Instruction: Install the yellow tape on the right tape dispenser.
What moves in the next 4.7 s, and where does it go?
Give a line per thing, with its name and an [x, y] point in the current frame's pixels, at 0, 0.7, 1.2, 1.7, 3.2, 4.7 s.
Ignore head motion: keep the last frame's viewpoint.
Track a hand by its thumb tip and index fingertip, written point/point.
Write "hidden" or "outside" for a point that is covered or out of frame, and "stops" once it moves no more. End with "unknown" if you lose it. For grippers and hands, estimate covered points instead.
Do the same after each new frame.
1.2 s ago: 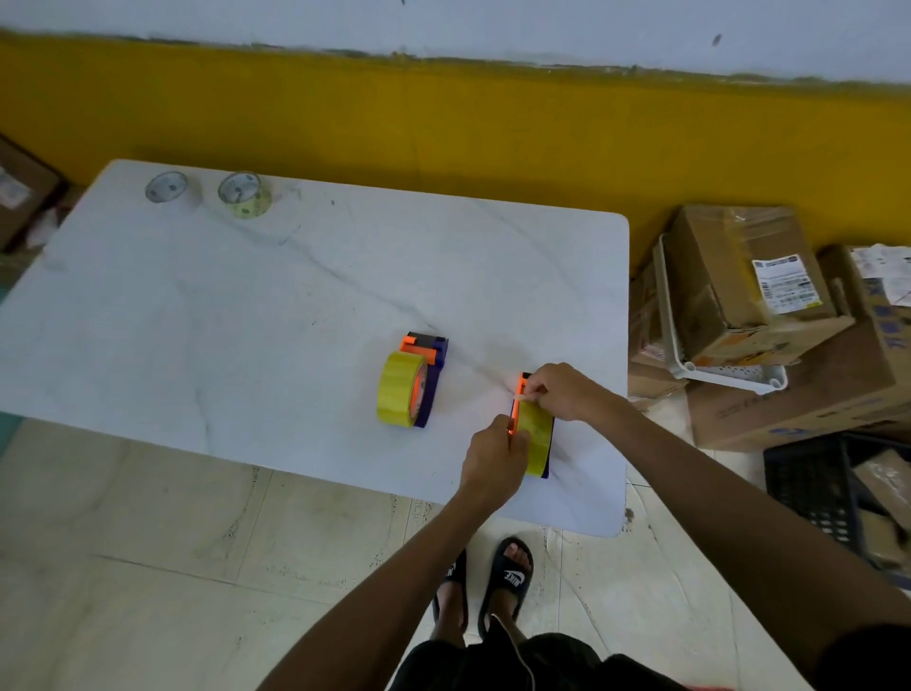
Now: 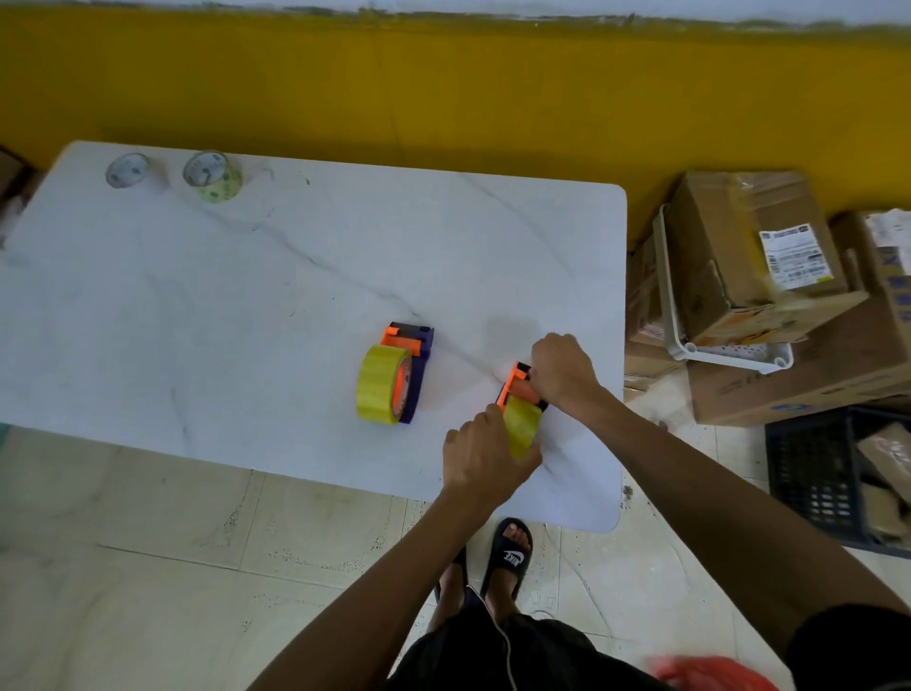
orange and blue tape dispenser with yellow tape: [521, 413] [507, 426] [504, 433] [498, 428] [510, 313] [499, 389]
left hand: [537, 440]/[499, 428] [522, 445]/[485, 435] [517, 456]/[471, 444] [511, 465]/[466, 450] [524, 342]/[490, 341] [537, 399]/[483, 395]
right hand: [538, 366]/[546, 374] [519, 407]/[538, 406] [549, 367]/[554, 365] [554, 338]/[562, 341] [552, 306]/[505, 304] [538, 394]/[528, 407]

